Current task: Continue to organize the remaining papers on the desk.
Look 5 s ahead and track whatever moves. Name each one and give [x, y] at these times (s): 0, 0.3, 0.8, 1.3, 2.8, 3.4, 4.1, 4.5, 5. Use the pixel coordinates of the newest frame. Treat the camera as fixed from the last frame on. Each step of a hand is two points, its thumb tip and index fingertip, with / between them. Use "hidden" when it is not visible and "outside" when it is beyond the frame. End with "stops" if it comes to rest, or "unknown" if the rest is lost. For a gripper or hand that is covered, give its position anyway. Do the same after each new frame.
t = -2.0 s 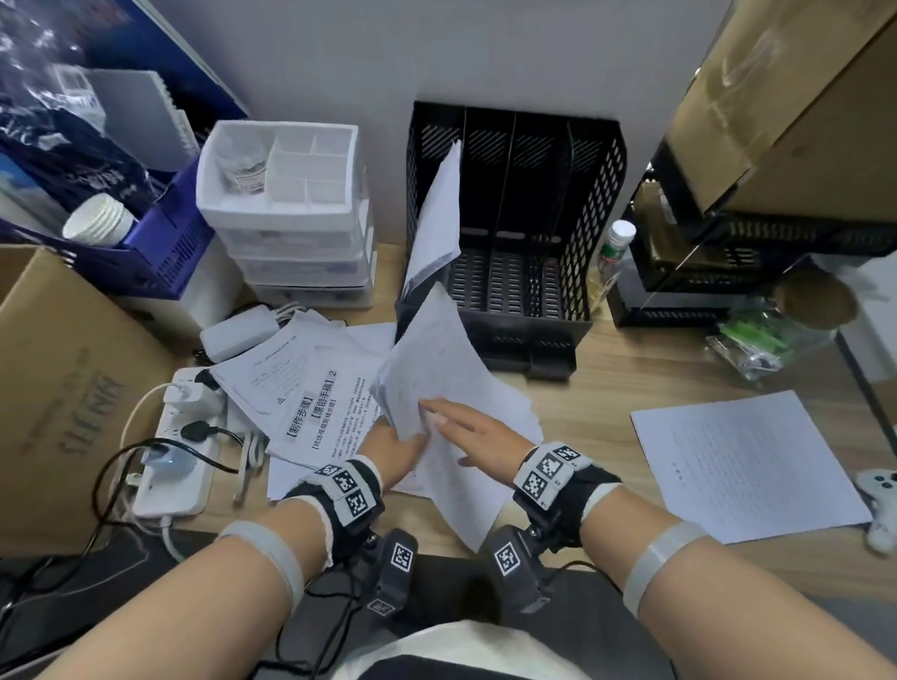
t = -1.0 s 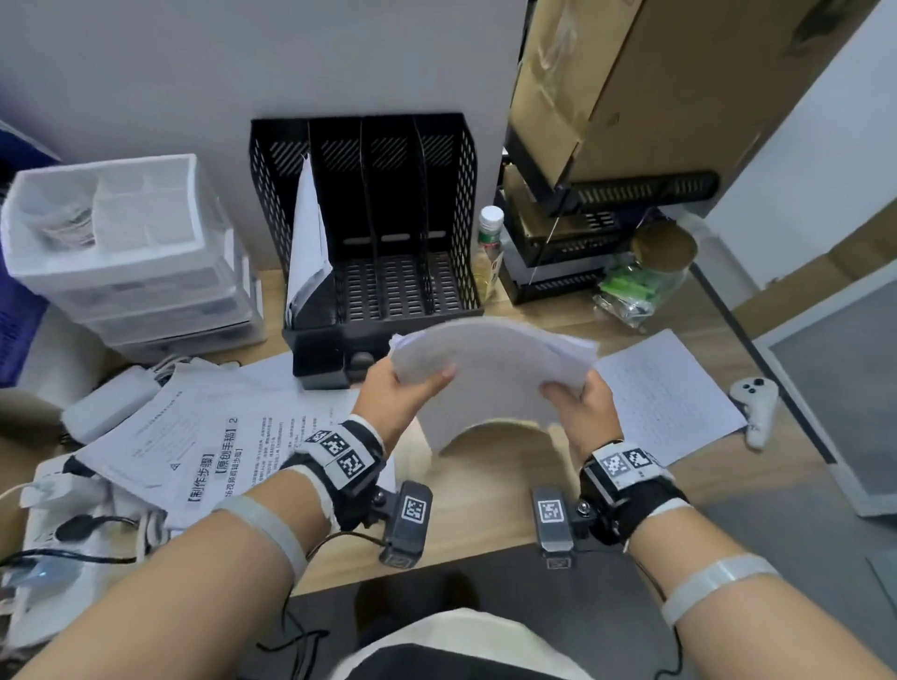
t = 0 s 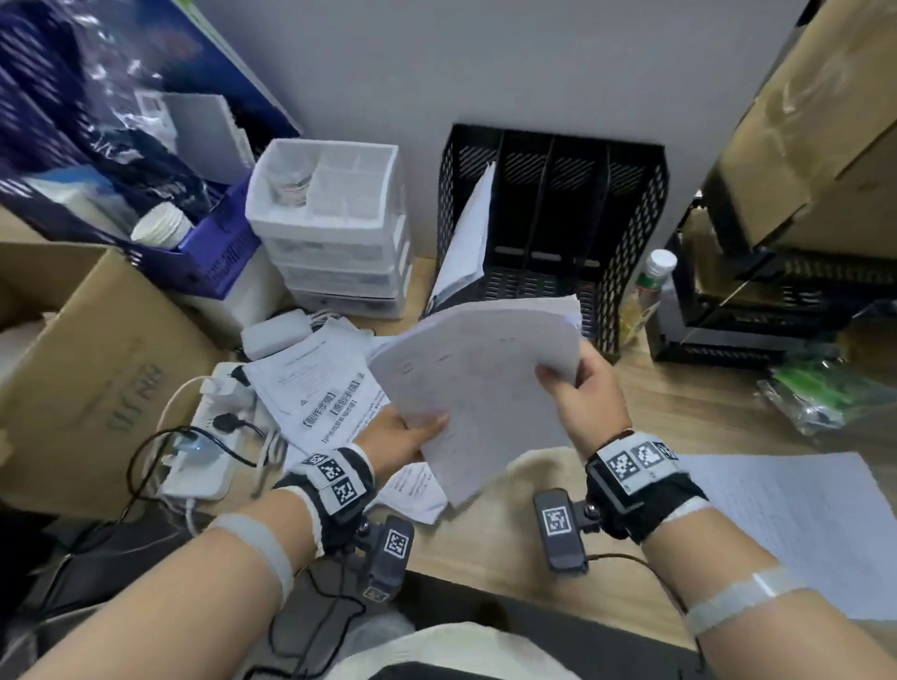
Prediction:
thick stack of white papers: [479, 390] [301, 325] [254, 295] [257, 307] [283, 353] [291, 346] [300, 383] [320, 377] [353, 375]
document with bold Chinese heading: [350, 414] [402, 457] [454, 438] [652, 499] stops
printed papers with small pictures: [292, 372] [292, 372] [292, 372] [388, 436] [501, 450] [497, 486] stops
white title page: hidden hidden hidden hidden hidden [509, 360] [480, 460] [476, 464] [477, 480]
left hand: [446, 416]/[445, 413] [275, 363]/[272, 365] [248, 340]/[260, 353] [247, 353]/[250, 356] [262, 392]/[266, 397] [269, 384]/[276, 391] [285, 420]/[285, 436] [290, 403]/[288, 407] [315, 397]/[316, 409]
right hand: [540, 370]/[533, 349] [446, 434]/[441, 401] [523, 511]/[541, 473] [401, 521]/[383, 462] [459, 438]/[449, 428] [585, 326]/[580, 326] [530, 504]/[547, 479] [560, 512]/[596, 495] [531, 470]/[563, 465]

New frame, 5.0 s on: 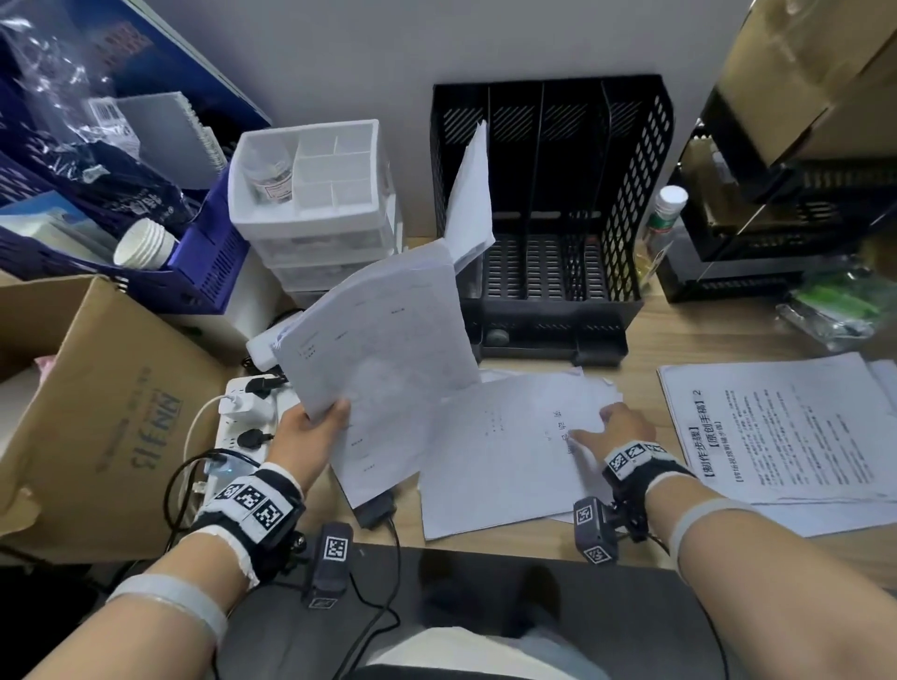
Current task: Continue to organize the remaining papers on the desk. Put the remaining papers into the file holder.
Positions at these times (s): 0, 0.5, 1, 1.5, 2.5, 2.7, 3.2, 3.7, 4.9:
thick stack of white papers: [381, 367] [402, 355] [469, 312] [546, 301] [621, 265] [618, 245] [559, 146] [511, 173] [515, 232]
printed papers with small pictures: [540, 374] [540, 374] [540, 374] [540, 374] [540, 374] [540, 374] [540, 374] [540, 374] [620, 399]
white title page: [516, 451] [502, 425] [539, 367] [553, 314] hidden hidden hidden hidden hidden
left hand: [348, 395]/[348, 408] [367, 376]/[368, 390] [464, 371]/[491, 350] [495, 313]/[506, 313] [574, 307]/[590, 308] [594, 324]/[623, 260] [565, 282]/[511, 190] [510, 255]/[498, 254] [521, 405]/[506, 415]
right hand: [570, 433]/[600, 422] [564, 360]/[555, 359] [526, 265]/[544, 262] [628, 295]/[713, 217] [556, 286]/[600, 221] [613, 255]/[601, 241] [579, 144]/[569, 124] [509, 189]/[510, 175] [708, 443]/[703, 422]

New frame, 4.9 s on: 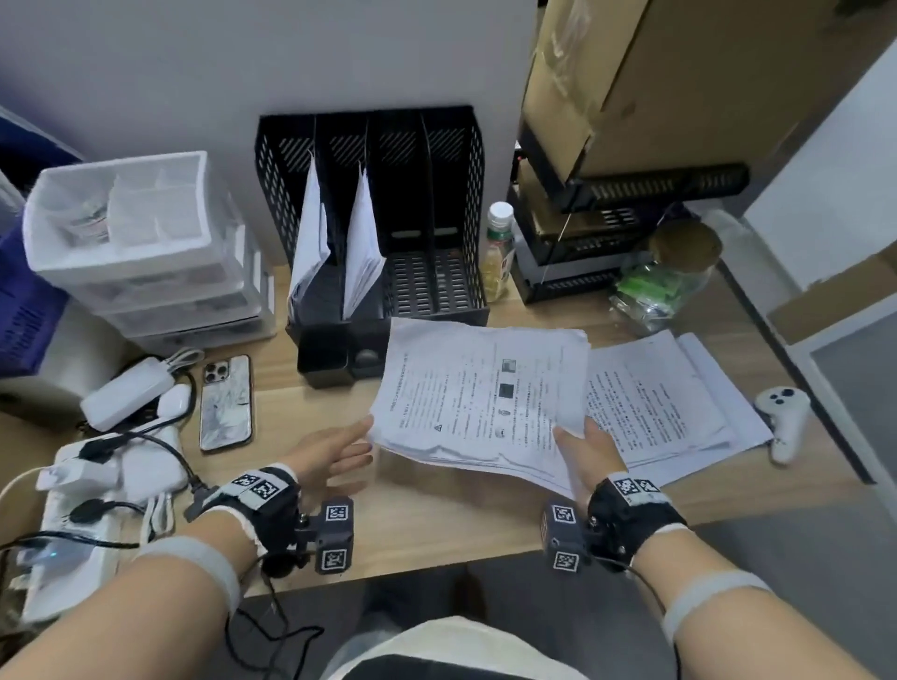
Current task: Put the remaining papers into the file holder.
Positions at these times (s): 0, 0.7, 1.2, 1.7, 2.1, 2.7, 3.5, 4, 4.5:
document with bold Chinese heading: [645, 400] [645, 400] [538, 485] [498, 496] stops
printed papers with small pictures: [484, 400] [463, 388] [422, 423] [450, 434] [456, 422] [465, 438] [505, 369] [492, 413] [488, 275]
single sheet with faint text: [722, 407] [722, 407] [622, 494] [594, 524] [639, 464] [531, 464] [506, 378] [491, 419] hidden
left hand: [378, 421]/[373, 433] [435, 415]/[433, 391] [383, 442]/[383, 424] [414, 438]/[416, 432] [419, 416]/[414, 416] [446, 425]/[454, 434] [443, 368]/[457, 360] [464, 383]/[461, 390] [500, 281]/[511, 288]
right hand: [552, 428]/[548, 409] [585, 523]/[591, 473] [598, 515]/[628, 494] [617, 507]/[649, 511] [732, 515]/[717, 524] [579, 529]/[574, 512] [568, 359]/[583, 327] [556, 395]/[547, 376] [470, 406]/[531, 316]

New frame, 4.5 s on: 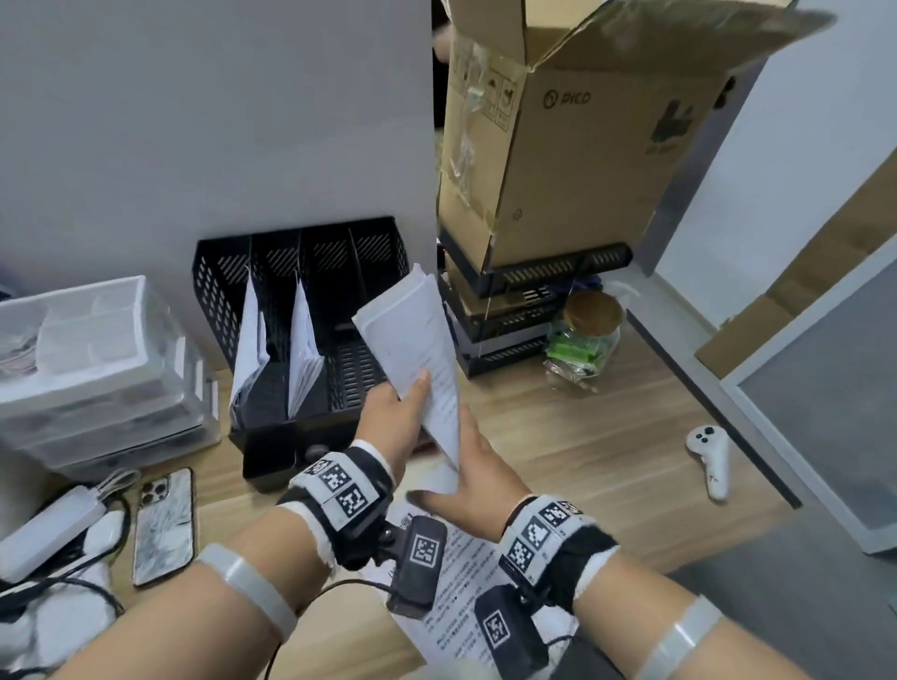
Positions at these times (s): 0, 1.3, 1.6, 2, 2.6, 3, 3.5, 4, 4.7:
document with bold Chinese heading: [462, 596] [462, 596] [462, 596] [462, 596] [475, 581] [460, 614] [440, 436] [469, 306] [413, 293]
printed papers with small pictures: [418, 362] [324, 276] [338, 268] [337, 285] [355, 332] stops
left hand: [425, 370]/[437, 374] [336, 291]/[297, 267] [294, 310]/[304, 294] [295, 318]/[301, 314] [373, 484]/[362, 492] [386, 540]/[373, 519] [389, 419]/[408, 408] [404, 356]/[413, 354] [384, 356]/[372, 319]
right hand: [410, 492]/[459, 396] [341, 365]/[321, 332] [332, 371]/[317, 318] [352, 369]/[358, 339] [488, 509]/[499, 493] [505, 547]/[504, 544] [427, 527]/[446, 434] [453, 339]/[449, 332] [390, 330]/[397, 328]

